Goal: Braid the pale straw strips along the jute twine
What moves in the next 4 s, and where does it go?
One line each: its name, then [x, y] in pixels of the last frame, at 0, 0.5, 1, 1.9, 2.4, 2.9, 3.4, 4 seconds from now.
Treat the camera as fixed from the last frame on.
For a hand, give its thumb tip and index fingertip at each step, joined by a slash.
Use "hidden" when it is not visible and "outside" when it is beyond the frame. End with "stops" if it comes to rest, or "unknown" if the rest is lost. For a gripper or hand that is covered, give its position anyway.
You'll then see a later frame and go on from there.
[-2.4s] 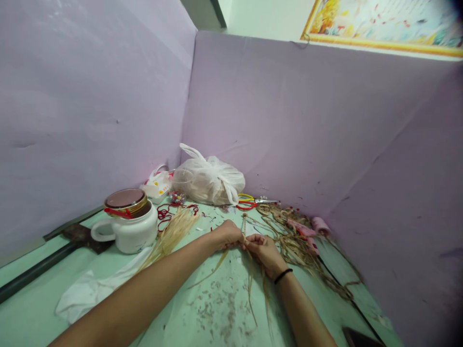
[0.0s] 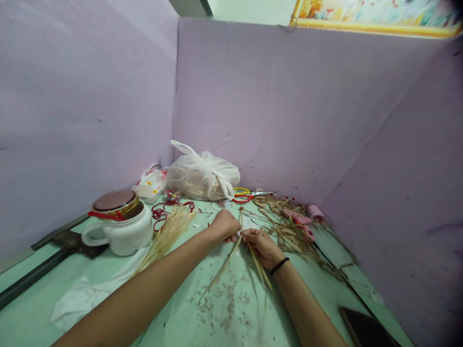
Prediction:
left hand: [240, 229]/[241, 235] [239, 240]/[238, 239] [242, 239]/[236, 236] [244, 253]/[244, 246] [238, 235]/[239, 239] unknown
right hand: [241, 236]/[246, 240] [245, 239]/[245, 242] [242, 245]/[246, 247] [242, 241]/[247, 242] [240, 238]/[243, 241] [244, 239]/[249, 244] [239, 247]/[243, 249] [240, 238]/[242, 242]

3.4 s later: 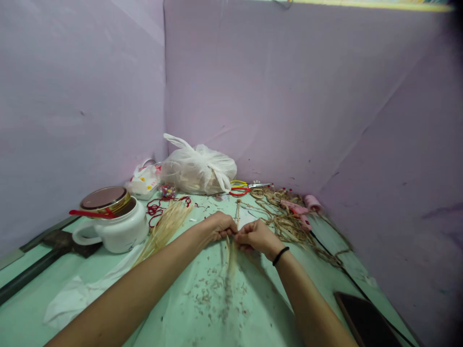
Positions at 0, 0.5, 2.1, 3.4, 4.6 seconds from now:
left hand: [237, 233]/[231, 231] [236, 233]/[229, 232] [239, 238]/[234, 238] [224, 233]/[223, 235] [218, 233]/[218, 233]

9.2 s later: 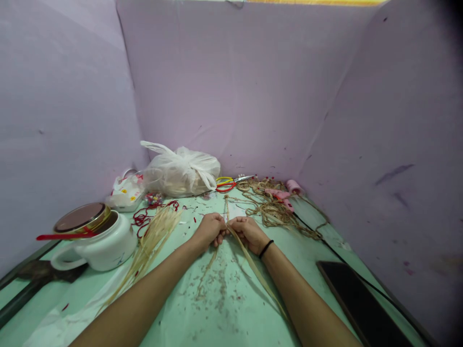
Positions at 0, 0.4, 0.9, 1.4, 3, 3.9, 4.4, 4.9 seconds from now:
left hand: [226, 228]/[226, 226] [226, 227]/[228, 228] [227, 226]/[227, 229] [225, 231]/[222, 230] [225, 232]/[223, 235] [231, 244]/[229, 243] [225, 234]/[229, 237] [225, 233]/[226, 236]

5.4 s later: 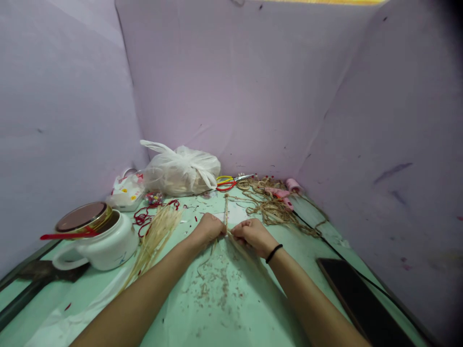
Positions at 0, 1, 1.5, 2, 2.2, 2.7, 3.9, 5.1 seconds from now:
left hand: [225, 232]/[221, 231] [226, 231]/[220, 231] [222, 236]/[222, 238] [229, 239]/[228, 239] [223, 228]/[224, 232] [225, 236]/[223, 237] unknown

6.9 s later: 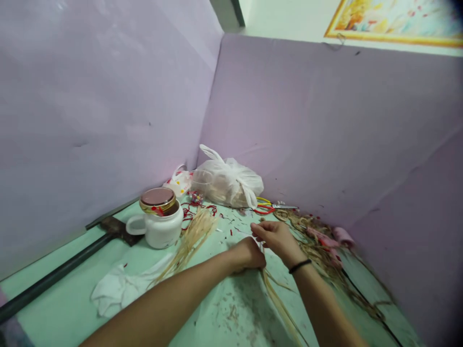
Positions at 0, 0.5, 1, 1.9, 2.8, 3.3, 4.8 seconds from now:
single pale straw strip: hidden hidden [247, 222] [280, 283] [287, 281] [287, 282] hidden
right hand: [252, 227]/[253, 236] [213, 226]/[215, 227] [258, 206]/[257, 205] [270, 264]/[270, 262] [269, 258]/[274, 259] [268, 259]/[271, 261] [273, 266]/[268, 267]

